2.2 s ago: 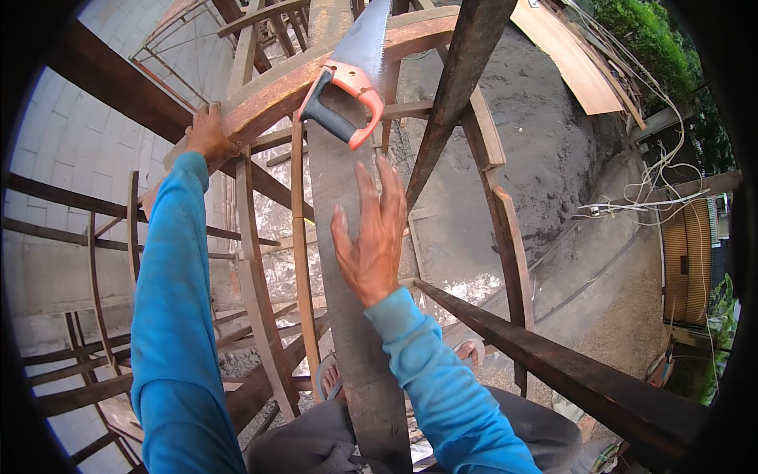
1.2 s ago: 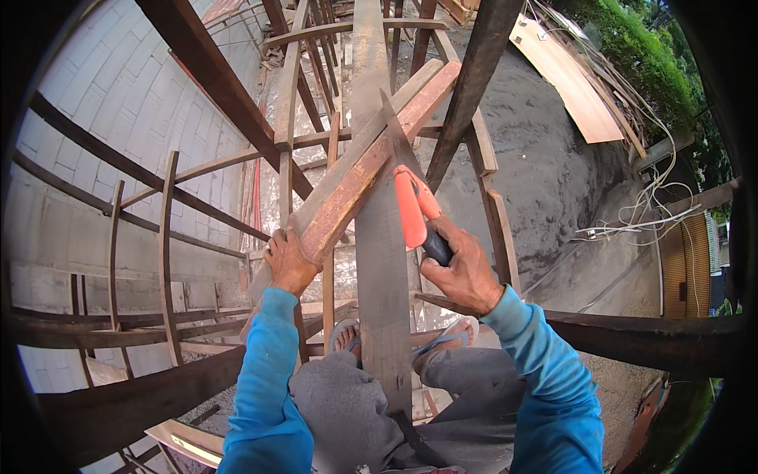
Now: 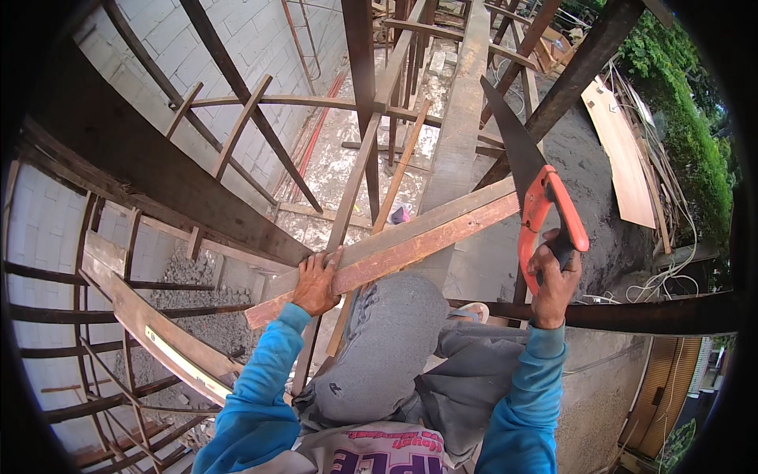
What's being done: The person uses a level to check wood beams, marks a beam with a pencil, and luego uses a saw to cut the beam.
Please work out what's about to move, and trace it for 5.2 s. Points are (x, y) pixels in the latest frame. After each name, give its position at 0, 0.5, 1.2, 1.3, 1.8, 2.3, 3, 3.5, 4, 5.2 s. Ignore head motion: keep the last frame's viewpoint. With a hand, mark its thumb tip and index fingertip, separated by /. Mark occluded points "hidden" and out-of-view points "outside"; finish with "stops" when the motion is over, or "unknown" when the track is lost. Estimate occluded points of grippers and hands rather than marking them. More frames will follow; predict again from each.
hand saw with orange handle: (537, 184) (523, 183) (303, 386) (214, 386) (200, 371) (201, 409) (215, 392) (216, 388) (188, 391) (188, 391)
orange-red wood beam with chipped paint: (397, 256) (391, 260) (416, 236) stops
left hand: (339, 295)/(341, 246) (345, 299)/(341, 251) (311, 428)/(327, 383) (266, 415)/(296, 374) (250, 384)/(241, 373) (226, 419)/(220, 415) (234, 409)/(230, 412) (245, 399)/(240, 403) (238, 356)/(220, 360) (284, 267)/(281, 264)
right hand: (545, 246)/(550, 231) (548, 261)/(551, 242) (411, 430)/(414, 409) (344, 420)/(322, 397) (293, 383)/(276, 368) (300, 369)/(293, 355) (300, 368)/(295, 355) (300, 367)/(297, 354) (299, 365)/(295, 356) (441, 303)/(438, 297)

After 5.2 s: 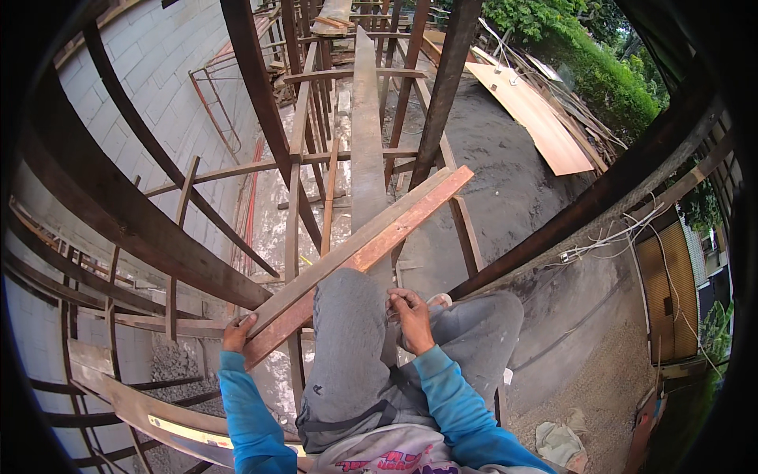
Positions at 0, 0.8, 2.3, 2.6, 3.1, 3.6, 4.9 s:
dull red wood beam with grey side: (349, 249) (339, 249) (421, 137) (443, 56) (440, 29) (438, 20) outside
left hand: (253, 315)/(251, 316) (242, 297)/(240, 296) (55, 281)/(56, 252) (49, 199)/(56, 175) (40, 189)/(48, 160) (34, 188)/(44, 159) (188, 349)/(181, 343)
right hand: (393, 296)/(389, 293) (357, 232)/(349, 241) (554, 192)/(467, 130) (646, 87)/(546, 34) (666, 59)/(554, 3) (660, 45)/outside unknown

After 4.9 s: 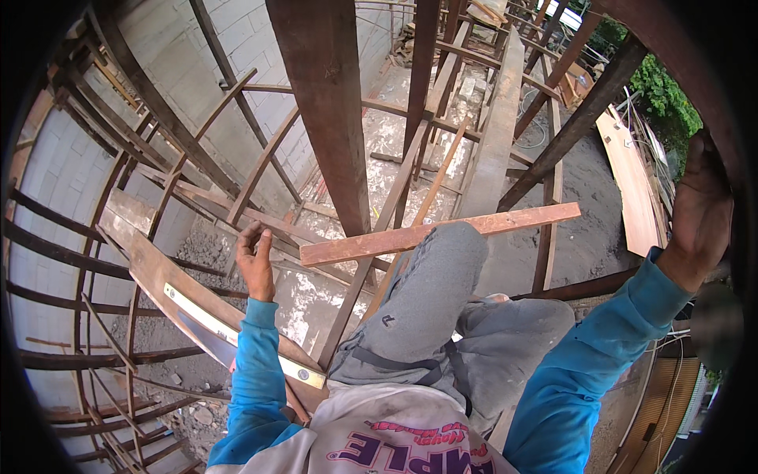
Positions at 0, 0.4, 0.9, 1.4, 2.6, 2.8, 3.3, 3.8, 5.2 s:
dull red wood beam with grey side: hidden (515, 197) (476, 318) (506, 330) (520, 344) (523, 346) (524, 352) (514, 347) (555, 256)
left hand: (269, 229)/(263, 221) (343, 241)/(352, 200) (329, 266)/(345, 249) (396, 337)/(386, 329) (522, 381)/(526, 376) (521, 380)/(526, 378) (517, 387)/(523, 385) (519, 389)/(525, 385) (530, 296)/(556, 235)

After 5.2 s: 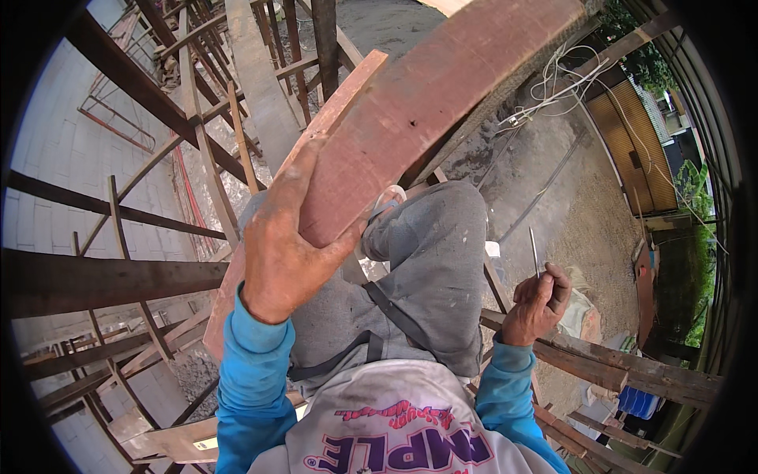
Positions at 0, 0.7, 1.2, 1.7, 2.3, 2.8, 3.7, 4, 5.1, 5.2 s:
dull red wood beam with grey side: (373, 136) (278, 156) (257, 230) (270, 257) (280, 260) (280, 276) (285, 268) (283, 264) (270, 255) (271, 256)
orange-red wood beam with chipped paint: (310, 136) (310, 136) (284, 182) (289, 187) (287, 121) (283, 145) (262, 152) (267, 150) (271, 145) (271, 145)
long metal nail: (534, 252) (357, 169) (301, 182) (316, 140) (336, 95) (252, 154) (258, 142) (268, 136) (330, 154) (333, 150)
left hand: (356, 229)/(314, 143) (275, 212)/(245, 181) (271, 296)/(236, 278) (293, 331)/(256, 314) (295, 329)/(259, 310) (283, 310)/(250, 287) (288, 272)/(265, 242) (288, 261)/(267, 234) (274, 243)/(266, 224) (273, 246)/(265, 228)
right hand: (550, 274)/(547, 267) (364, 171)/(353, 166) (296, 200)/(300, 175) (298, 184)/(286, 178) (347, 112)/(347, 95) (264, 162)/(263, 147) (271, 154)/(262, 135) (279, 147)/(271, 128) (332, 154)/(333, 150) (335, 150)/(337, 147)

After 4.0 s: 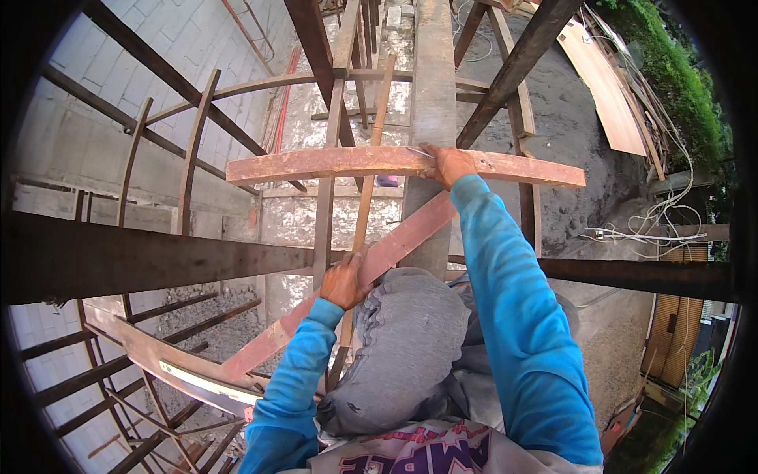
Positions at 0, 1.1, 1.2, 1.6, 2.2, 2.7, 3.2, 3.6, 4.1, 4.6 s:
dull red wood beam with grey side: (355, 275) (350, 262) (351, 264) (346, 268) (340, 277) (333, 281) (342, 268) (336, 270) (367, 258) (499, 411)
long metal nail: (420, 152) (472, 216) (477, 213) (474, 219) (459, 215) (463, 216) (469, 213) (462, 215) (551, 215) (684, 363)
left hand: (369, 286)/(363, 248) (366, 262)/(368, 238) (363, 264)/(364, 240) (356, 274)/(353, 253) (362, 276)/(360, 247) (366, 279)/(362, 243) (366, 265)/(367, 239) (354, 270)/(357, 242) (391, 274)/(403, 224) (540, 394)/(638, 390)
right hand: (426, 172)/(427, 145) (475, 218)/(477, 213) (480, 216)/(482, 212) (481, 216)/(483, 214) (463, 217)/(466, 212) (463, 215)/(465, 213) (470, 213)/(473, 211) (464, 215)/(467, 212) (555, 220)/(558, 214) (682, 375)/(685, 367)

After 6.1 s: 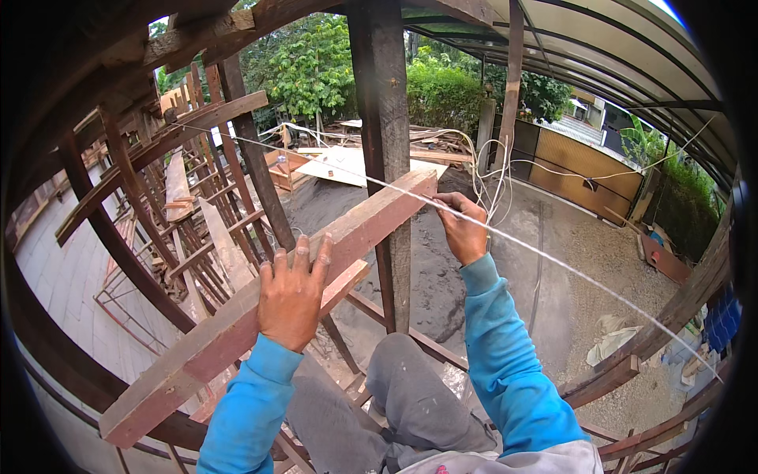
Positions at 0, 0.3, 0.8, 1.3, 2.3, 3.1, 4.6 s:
dull red wood beam with grey side: (284, 290) (282, 288) (297, 322) (276, 376) (308, 457) (302, 456) (304, 444)
long metal nail: (431, 199) (426, 200) (425, 211) (320, 277) hidden (318, 356) hidden
left hand: (310, 277)/(325, 236) (304, 276)/(326, 234) (316, 322)/(319, 270) (280, 399)/(254, 360) (305, 436)/(294, 422) (286, 467)/(277, 464) outside
right hand: (436, 202)/(439, 199) (434, 203)/(436, 201) (430, 216)/(433, 213) (332, 276)/(331, 270) (321, 361)/(324, 362) (317, 354)/(318, 352) (304, 350)/(304, 346)

